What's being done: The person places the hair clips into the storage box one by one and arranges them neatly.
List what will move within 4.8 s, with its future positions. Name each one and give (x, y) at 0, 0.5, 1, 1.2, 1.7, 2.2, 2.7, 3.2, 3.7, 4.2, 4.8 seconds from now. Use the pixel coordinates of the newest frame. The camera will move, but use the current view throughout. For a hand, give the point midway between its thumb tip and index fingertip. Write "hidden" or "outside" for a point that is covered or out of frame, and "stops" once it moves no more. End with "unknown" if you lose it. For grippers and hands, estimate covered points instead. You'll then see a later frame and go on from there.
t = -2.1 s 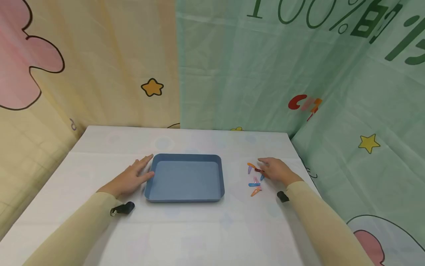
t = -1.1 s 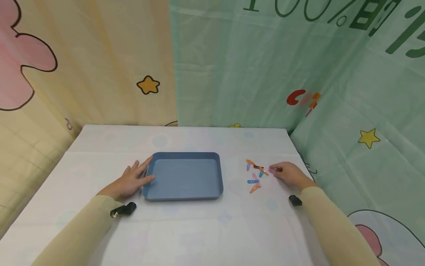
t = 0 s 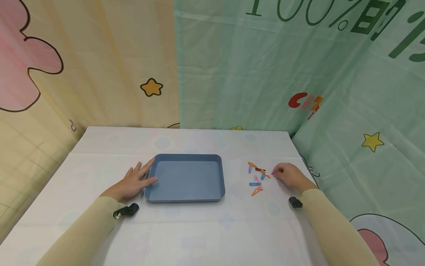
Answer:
pink hair clip: (274, 174) (266, 164) (241, 152) (226, 150) (196, 152) (175, 157) (164, 161) (159, 165) (160, 168) stops
right hand: (274, 176) (263, 163) (237, 151) (223, 151) (193, 152) (172, 157) (161, 161) (156, 164) (156, 169) stops

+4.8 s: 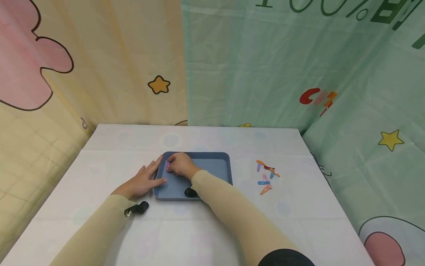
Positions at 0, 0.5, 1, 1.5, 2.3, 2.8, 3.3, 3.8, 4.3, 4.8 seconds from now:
right hand: (164, 167) (163, 167) (163, 167) (164, 165) (222, 142) (259, 159) (265, 173) (267, 173) (268, 172) (271, 174)

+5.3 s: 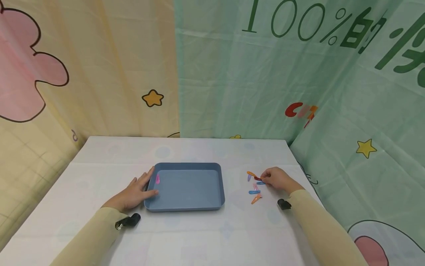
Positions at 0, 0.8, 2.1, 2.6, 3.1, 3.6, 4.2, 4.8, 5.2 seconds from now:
orange hair clip: hidden (254, 166) (226, 160) (206, 162) (185, 164) (174, 166) (165, 172) stops
right hand: (262, 181) (253, 167) (224, 160) (203, 162) (183, 164) (172, 166) (162, 173) stops

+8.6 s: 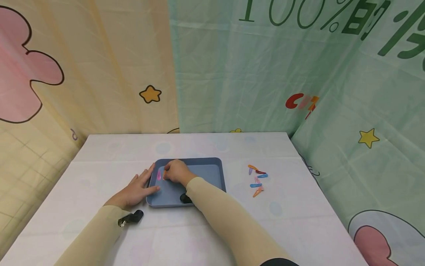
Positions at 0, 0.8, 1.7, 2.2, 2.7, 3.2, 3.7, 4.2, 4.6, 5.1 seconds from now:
right hand: (161, 174) (161, 174) (208, 148) (252, 157) (263, 172) (262, 179) (264, 181) (262, 179) (263, 179) (266, 177)

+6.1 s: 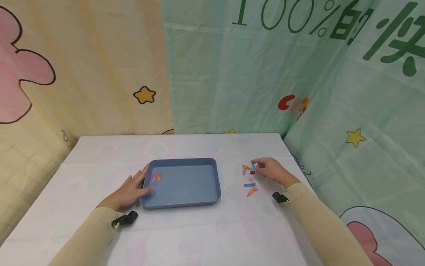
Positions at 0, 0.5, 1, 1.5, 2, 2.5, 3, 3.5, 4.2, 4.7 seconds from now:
blue hair clip: (254, 166) (237, 159) (224, 156) (207, 155) (192, 155) (179, 159) (171, 162) (168, 164) (165, 167) (166, 168)
right hand: (252, 167) (236, 160) (222, 157) (205, 155) (189, 155) (176, 159) (168, 163) (165, 165) (162, 168) (162, 170)

